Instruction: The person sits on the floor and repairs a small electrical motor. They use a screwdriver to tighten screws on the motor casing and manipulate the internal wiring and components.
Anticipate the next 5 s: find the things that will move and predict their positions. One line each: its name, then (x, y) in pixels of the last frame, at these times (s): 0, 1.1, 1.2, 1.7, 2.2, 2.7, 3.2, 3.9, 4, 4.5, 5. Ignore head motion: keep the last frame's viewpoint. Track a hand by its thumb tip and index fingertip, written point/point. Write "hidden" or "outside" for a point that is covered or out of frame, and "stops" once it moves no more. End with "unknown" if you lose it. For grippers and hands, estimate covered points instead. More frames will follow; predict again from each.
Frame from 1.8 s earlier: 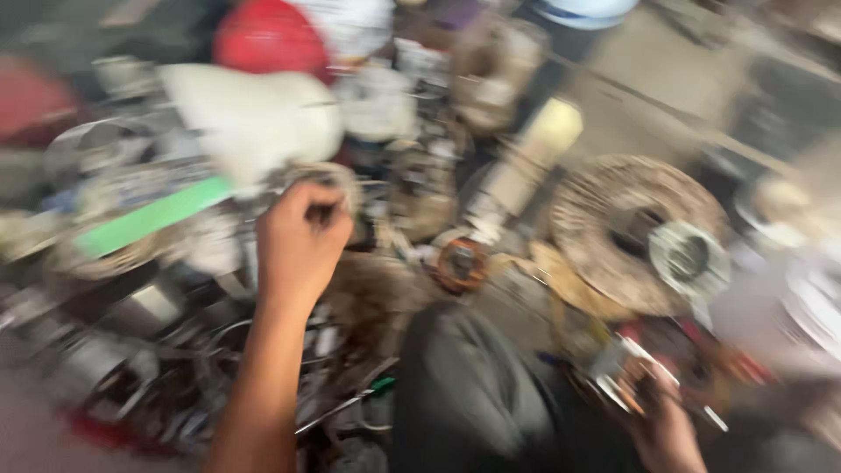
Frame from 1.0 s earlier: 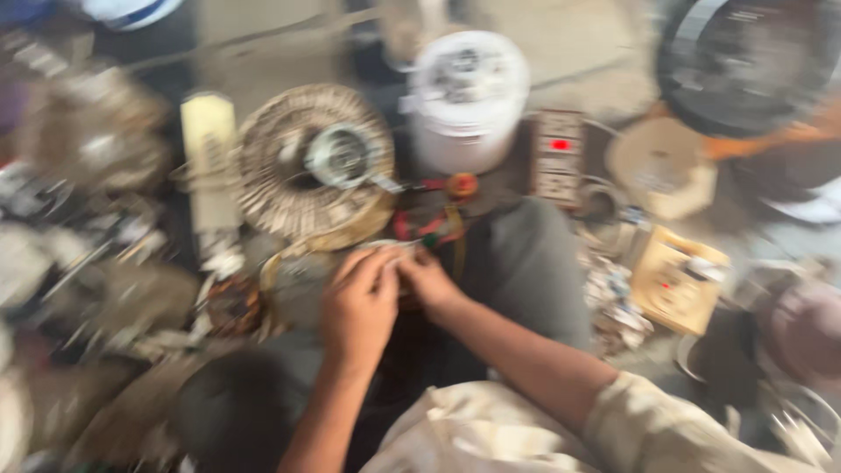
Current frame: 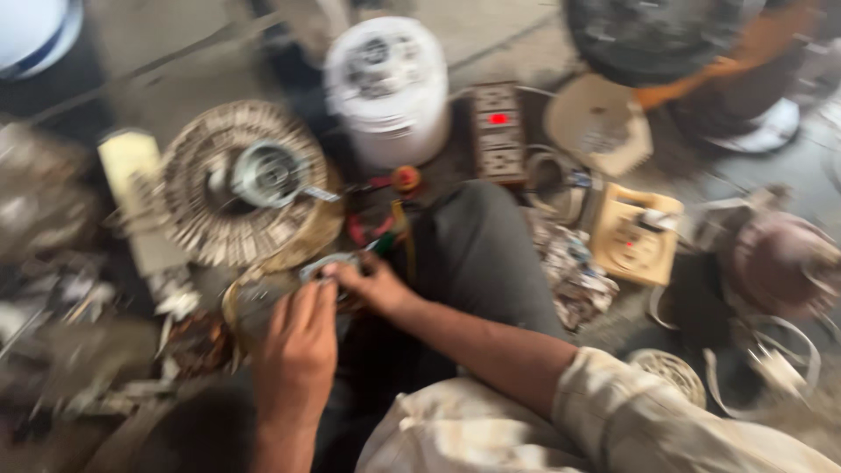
electric fan motor with copper windings: (336, 279) (350, 283) (349, 283) (351, 280) (354, 285) (317, 275) (327, 291) (323, 264) stops
left hand: (325, 309)/(326, 284) (335, 300)/(335, 287) (335, 301)/(335, 284) (329, 301)/(335, 286) (334, 322)/(330, 284) (256, 277)/(295, 259) (282, 287)/(295, 271) (274, 269)/(285, 258) (276, 267)/(286, 257) stops
right hand: (333, 270)/(339, 261) (351, 266)/(352, 263) (351, 265)/(352, 263) (349, 267)/(354, 266) (349, 269)/(353, 256) (308, 239)/(307, 260) (325, 263)/(345, 251) (232, 326)/(196, 311) (240, 324)/(210, 309) (234, 339)/(206, 326) (259, 333)/(232, 328)

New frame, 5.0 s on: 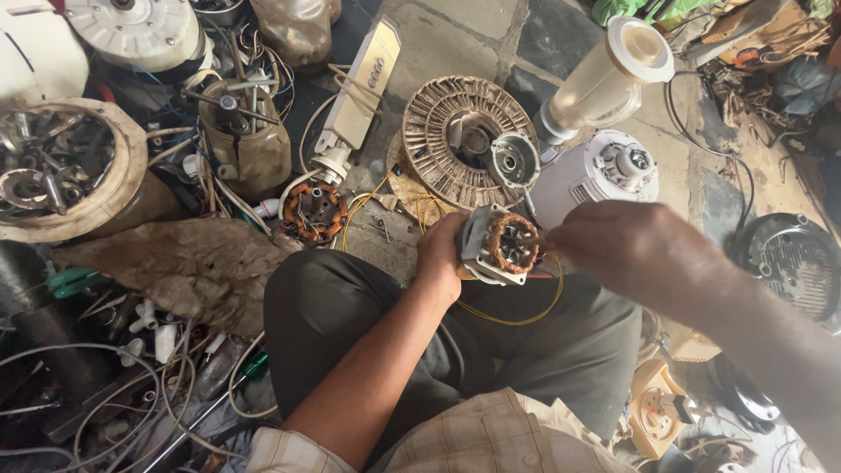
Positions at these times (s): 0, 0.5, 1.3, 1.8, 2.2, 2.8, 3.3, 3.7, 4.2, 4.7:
electric fan motor with copper windings: (501, 246) (497, 253) (491, 245) (495, 243) (496, 239) (469, 220) (474, 229) (477, 234) (481, 234) (485, 238)
grey metal motor end cover: (515, 160) (515, 160) (515, 160) (515, 160) (515, 160) (511, 152) (628, 191) (622, 202) (561, 212) (571, 231)
left hand: (461, 214)/(471, 216) (462, 213)/(478, 214) (456, 212)/(470, 211) (457, 210)/(467, 212) (453, 208)/(464, 209) (424, 195)/(442, 192) (431, 202)/(448, 199) (433, 205)/(450, 203) (440, 206)/(454, 207) (441, 207)/(450, 208)
right hand: (576, 260)/(554, 240) (581, 278)/(589, 225) (527, 253)/(532, 231) (534, 249)/(533, 232) (552, 247)/(550, 208) (521, 167)/(532, 171) (656, 203)/(619, 170) (683, 210)/(632, 165) (561, 258)/(582, 173) (552, 281)/(566, 178)

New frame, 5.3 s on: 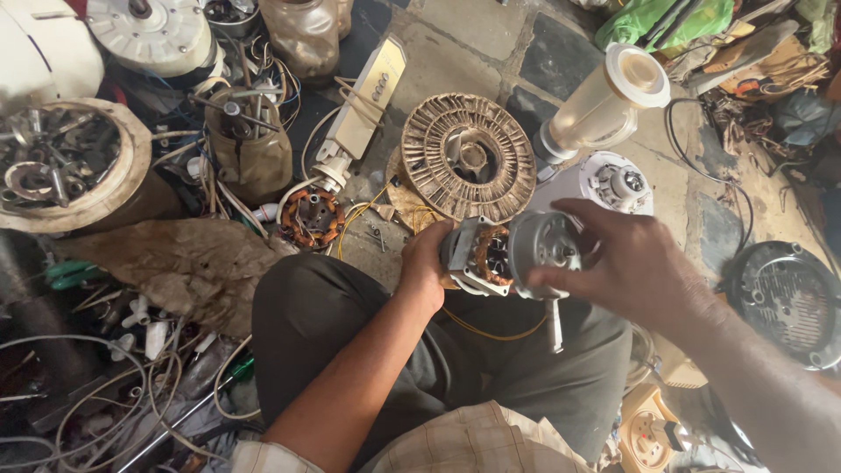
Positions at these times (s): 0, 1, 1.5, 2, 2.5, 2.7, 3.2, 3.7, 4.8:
electric fan motor with copper windings: (481, 256) (487, 265) (488, 260) (490, 260) (481, 259) (478, 253) (514, 211) (546, 223) (474, 154)
grey metal motor end cover: (547, 255) (504, 264) (510, 261) (515, 261) (502, 258) (499, 253) (549, 191) (569, 182) (465, 131)
left hand: (445, 222)/(454, 225) (459, 224)/(469, 223) (456, 226)/(466, 230) (457, 224)/(467, 225) (452, 225)/(462, 230) (448, 222)/(458, 226) (438, 213)/(475, 208) (510, 250)/(493, 209) (484, 165)/(457, 129)
right hand: (539, 275)/(564, 201) (507, 306)/(524, 218) (487, 298)/(526, 228) (492, 297)/(536, 226) (481, 297)/(520, 224) (476, 290)/(514, 219) (521, 245)/(553, 160) (596, 217)/(549, 187) (510, 172)/(516, 132)

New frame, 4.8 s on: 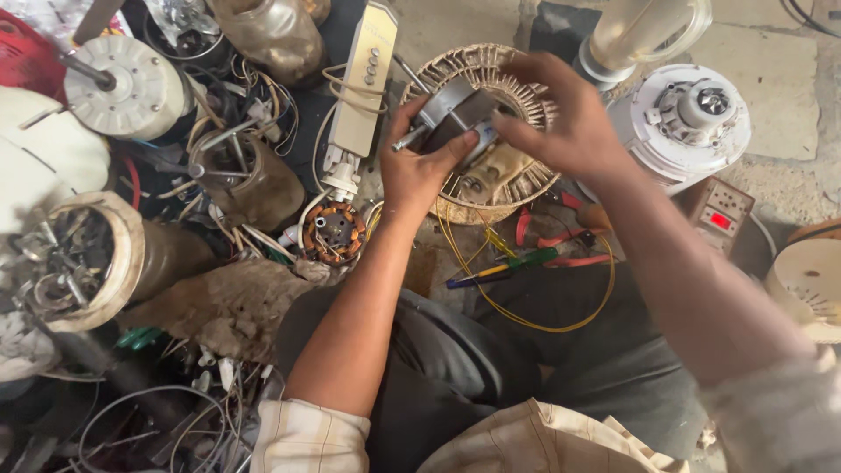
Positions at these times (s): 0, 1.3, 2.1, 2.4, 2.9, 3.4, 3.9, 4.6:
long thin metal screw: hidden hidden (497, 126) (489, 123) (480, 114) (481, 110) hidden hidden
left hand: (471, 139)/(435, 102) (466, 150)/(429, 95) (458, 154)/(437, 84) (458, 152)/(436, 82) (460, 155)/(437, 84) (460, 154)/(437, 83) (455, 138)/(422, 101) (389, 196)/(390, 194)
right hand: (498, 143)/(499, 89) (414, 248)/(419, 223) (507, 135)/(511, 125) (493, 131)/(497, 119) (487, 125)/(494, 112) (485, 125)/(489, 105) (462, 115)/(478, 104) (466, 123)/(492, 113)

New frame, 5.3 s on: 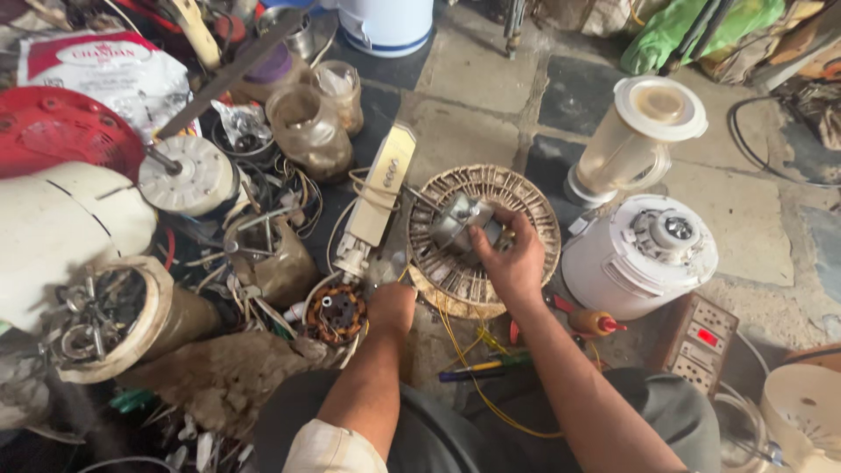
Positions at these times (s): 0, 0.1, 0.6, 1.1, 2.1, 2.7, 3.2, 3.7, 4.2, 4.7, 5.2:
left hand: (402, 298)/(402, 299) (403, 296)/(404, 297) (416, 294)/(410, 286) (465, 206)/(464, 199) (466, 206)/(475, 201) (465, 212)/(469, 204) (466, 204)/(463, 201) (465, 206)/(462, 202) (463, 210)/(458, 205) stops
right hand: (473, 230)/(495, 215) (473, 232)/(497, 216) (472, 239)/(497, 217) (473, 245)/(497, 221) (468, 243)/(494, 218) (467, 245)/(493, 219) stops

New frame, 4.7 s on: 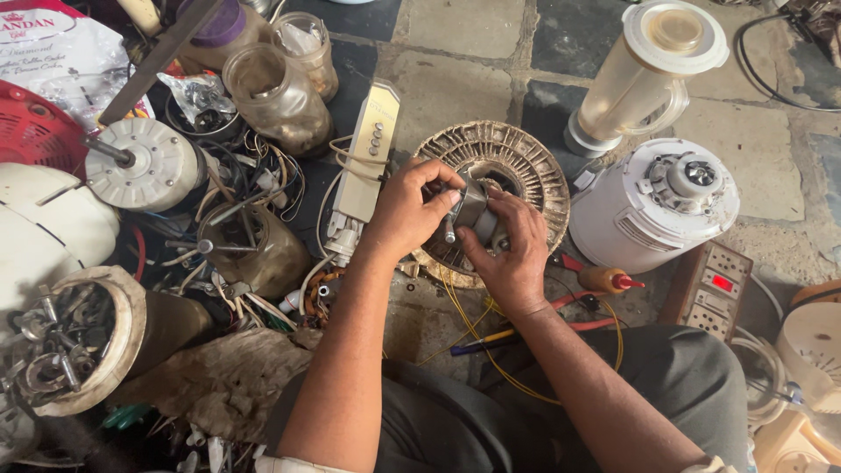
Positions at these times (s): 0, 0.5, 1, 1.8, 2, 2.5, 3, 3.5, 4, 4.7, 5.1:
electric fan motor with copper windings: (472, 213) (473, 212) (474, 211) (466, 215) (468, 217) (469, 231) (466, 224) stops
small yellow screwdriver: (494, 307) (494, 307) (494, 307) (494, 307) (494, 307) (502, 307) (557, 289) (522, 245) (525, 256) (527, 256) (516, 252)
long thin metal screw: hidden hidden hidden (473, 199) (473, 199) (464, 225) stops
left hand: (458, 196)/(456, 185) (457, 194)/(459, 184) (456, 195)/(461, 184) (456, 196)/(450, 189) (457, 196)/(450, 187) (448, 220)/(448, 207) stops
right hand: (463, 234)/(491, 204) (462, 234)/(491, 203) (463, 234)/(491, 203) (489, 209)/(494, 202) (511, 207)/(514, 202) (496, 311)/(491, 282) (591, 297)/(594, 293) (531, 262)/(525, 243) (523, 267)/(519, 247) (523, 266)/(518, 248) (521, 259)/(514, 243)

